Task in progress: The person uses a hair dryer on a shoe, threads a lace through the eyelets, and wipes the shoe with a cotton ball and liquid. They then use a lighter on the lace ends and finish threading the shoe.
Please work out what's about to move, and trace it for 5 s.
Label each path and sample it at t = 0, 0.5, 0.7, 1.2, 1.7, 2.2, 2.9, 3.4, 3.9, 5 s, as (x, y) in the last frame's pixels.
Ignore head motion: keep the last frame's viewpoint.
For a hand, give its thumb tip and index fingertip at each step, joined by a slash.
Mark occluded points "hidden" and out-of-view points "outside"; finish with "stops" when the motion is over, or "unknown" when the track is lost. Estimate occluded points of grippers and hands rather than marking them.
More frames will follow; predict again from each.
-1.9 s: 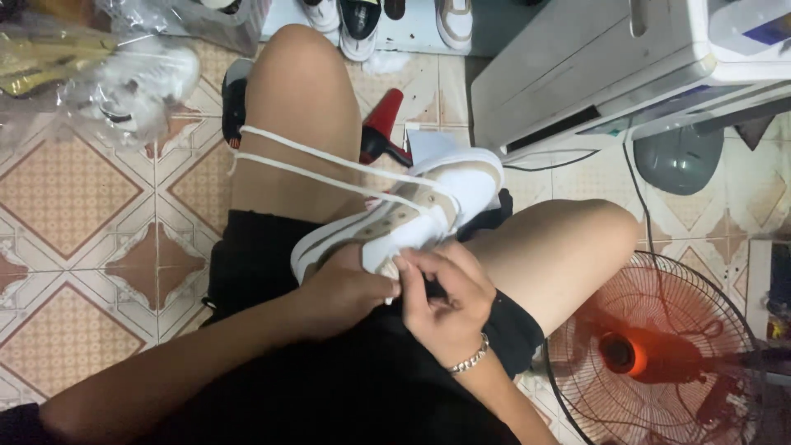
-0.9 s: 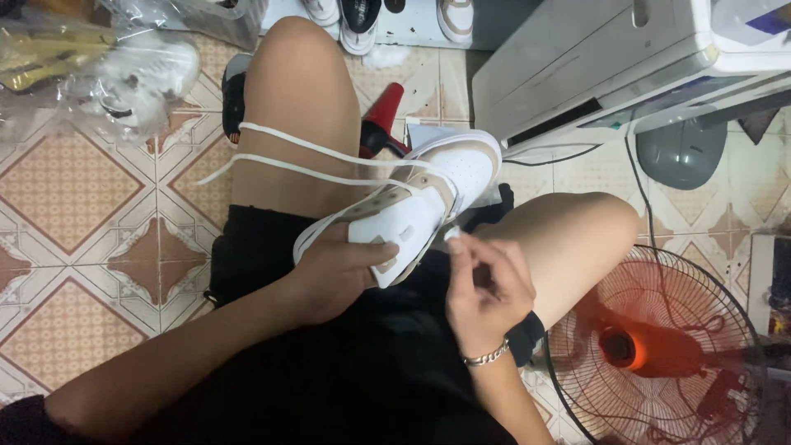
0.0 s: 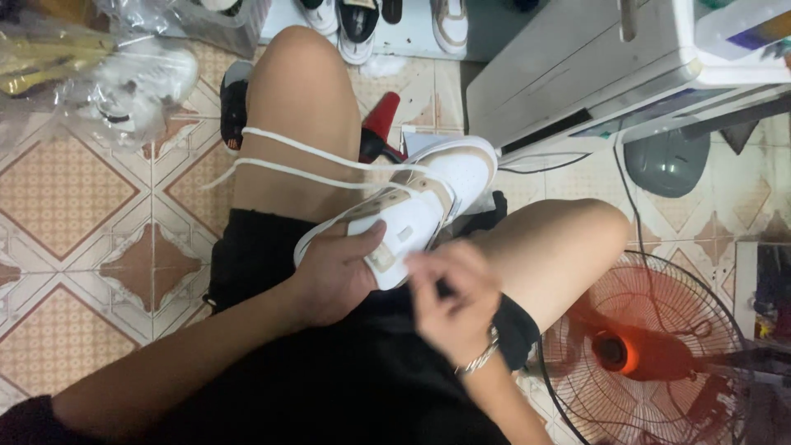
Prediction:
white and beige sneaker: (405, 208) (413, 240) (415, 250) (415, 256) (415, 252) (415, 256) (413, 255) (411, 261) (411, 255) (404, 265)
white shoelace: (340, 161) (362, 173) (370, 173) (366, 188) (362, 185) (362, 190) (359, 189) (357, 192) stops
small white cotton ball: (410, 261) (548, 229) (519, 246) (477, 265) (486, 256) (486, 262) (457, 279) (473, 275) (475, 272) (477, 249)
left hand: (380, 221)/(408, 207) (398, 251)/(419, 248) (412, 234)/(433, 236) (407, 204)/(444, 229) (408, 196)/(445, 228) (407, 196)/(453, 231) (404, 190)/(455, 234) (404, 189)/(460, 235) (400, 186)/(461, 236) (394, 227)/(436, 252)
right hand: (422, 254)/(420, 250) (554, 231)/(553, 228) (525, 249)/(528, 244) (483, 264)/(486, 262) (487, 261)/(490, 261) (475, 274)/(473, 273) (472, 275)/(470, 275) (481, 278)/(481, 275) (479, 275)/(480, 272) (483, 255)/(488, 253)

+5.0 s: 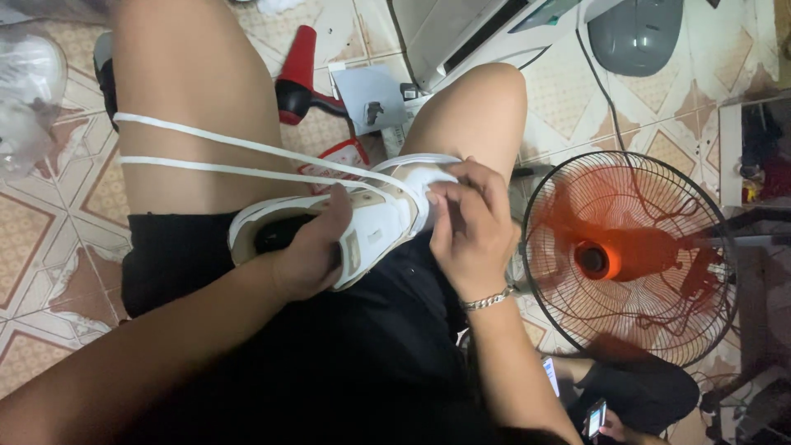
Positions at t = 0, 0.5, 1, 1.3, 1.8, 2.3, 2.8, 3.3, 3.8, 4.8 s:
white shoelace: (278, 152) (281, 158) (276, 161) (279, 161) (280, 160) (291, 165) stops
small white cotton ball: (430, 187) (428, 193) (432, 195) (430, 204) (424, 186) (443, 189) (421, 206) stops
left hand: (334, 181)/(393, 196) (353, 205)/(398, 206) (354, 205)/(402, 211) (352, 205)/(397, 210) (355, 211)/(394, 211) (373, 241)/(393, 222) (379, 251)/(402, 223) (382, 250)/(399, 229) (386, 261)/(408, 223) (379, 248)/(399, 224)
right hand: (440, 192)/(443, 189) (437, 198)/(440, 196) (436, 203)/(435, 202) (429, 208)/(430, 208) (436, 191)/(438, 188) (443, 194)/(442, 193) (431, 205)/(432, 201) (427, 201)/(431, 198) (435, 202)/(434, 193) (431, 203)/(437, 195)

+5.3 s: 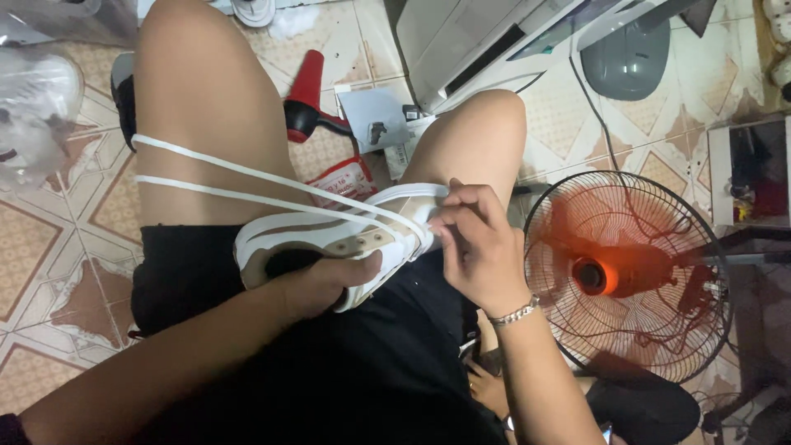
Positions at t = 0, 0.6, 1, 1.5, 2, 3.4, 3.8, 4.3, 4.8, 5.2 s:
white and beige sneaker: (349, 239) (362, 235) (360, 237) (357, 235) (360, 228) (363, 236) (366, 235) (332, 159) (174, 185) (178, 194)
white shoelace: (294, 184) (290, 180) (290, 182) (290, 177) (284, 174) (289, 179) (291, 184) (200, 173) (110, 130) (126, 136)
small white cotton ball: (431, 224) (466, 212) (435, 214) (441, 206) (492, 207) (455, 214) (444, 242) (459, 216) (352, 207) (345, 213)
left hand: (371, 250)/(394, 240) (345, 199)/(399, 218) (360, 215)/(398, 236) (364, 228)/(392, 235) (334, 185)/(392, 206) (339, 189)/(395, 200) (321, 165)/(408, 194) (200, 164)/(314, 116) outside/(119, 114) outside/(154, 119)
right hand: (436, 223)/(435, 220) (474, 210)/(478, 207) (439, 215)/(442, 211) (444, 215)/(446, 213) (494, 212)/(497, 212) (460, 218)/(462, 216) (439, 249)/(441, 246) (465, 219)/(459, 214) (362, 218)/(362, 203) (349, 223)/(356, 209)

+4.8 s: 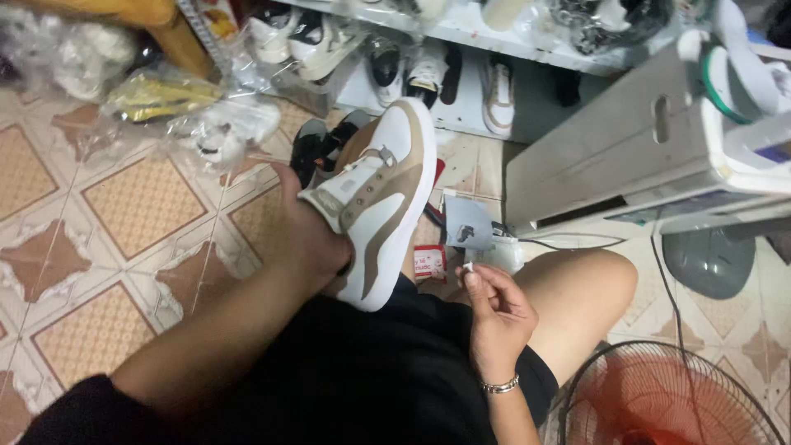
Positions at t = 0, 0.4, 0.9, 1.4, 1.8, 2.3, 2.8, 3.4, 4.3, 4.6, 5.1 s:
white and beige sneaker: (381, 201) (381, 208) (411, 214) (424, 204) (408, 219) (395, 236) (372, 240) (368, 240) (349, 237) stops
white shoelace: (368, 157) (373, 163) (394, 168) (359, 187) (353, 189) (383, 196) (350, 194) (295, 195) (407, 147) (370, 108) (375, 141)
left hand: (274, 159)/(374, 151) (285, 158)/(389, 160) (321, 167)/(419, 167) (370, 196)/(442, 187) (422, 281)/(430, 300) (359, 197)/(355, 188) (324, 191)/(318, 192) (265, 168)/(275, 131) (295, 196)/(306, 187) (306, 176)/(316, 167) (315, 165)/(320, 160)
right hand: (473, 278)/(477, 267) (462, 278)/(471, 270) (465, 271)/(473, 257) (449, 270)/(472, 235) (418, 287)/(445, 222) (395, 298)/(437, 221) (380, 305)/(429, 221) (377, 301)/(425, 215) (522, 127)/(485, 143) (457, 112)/(443, 124) (364, 270)/(347, 242)

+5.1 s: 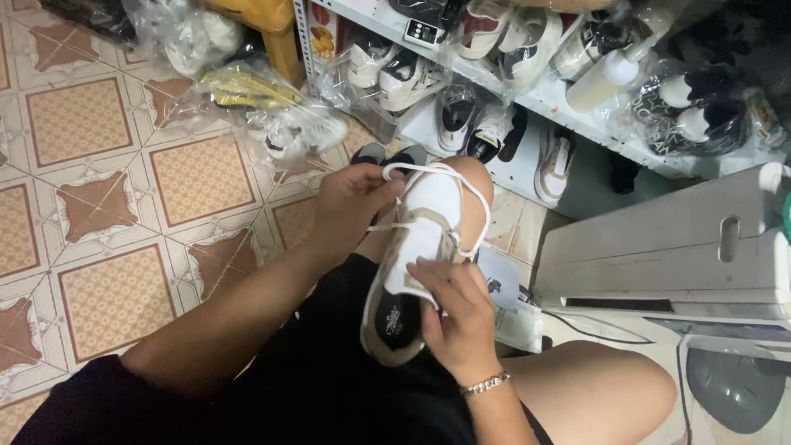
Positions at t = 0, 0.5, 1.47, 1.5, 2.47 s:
white shoelace: (457, 177) (466, 181) (470, 186) (470, 187) (467, 204)
left hand: (396, 184)/(400, 181) (425, 212)/(427, 205) (424, 219)/(427, 212) (424, 219)/(428, 213) (439, 224)/(441, 218)
right hand: (419, 297)/(414, 266) (435, 310)/(422, 275) (434, 308)/(422, 275) (434, 308)/(422, 275) (434, 267)/(455, 238)

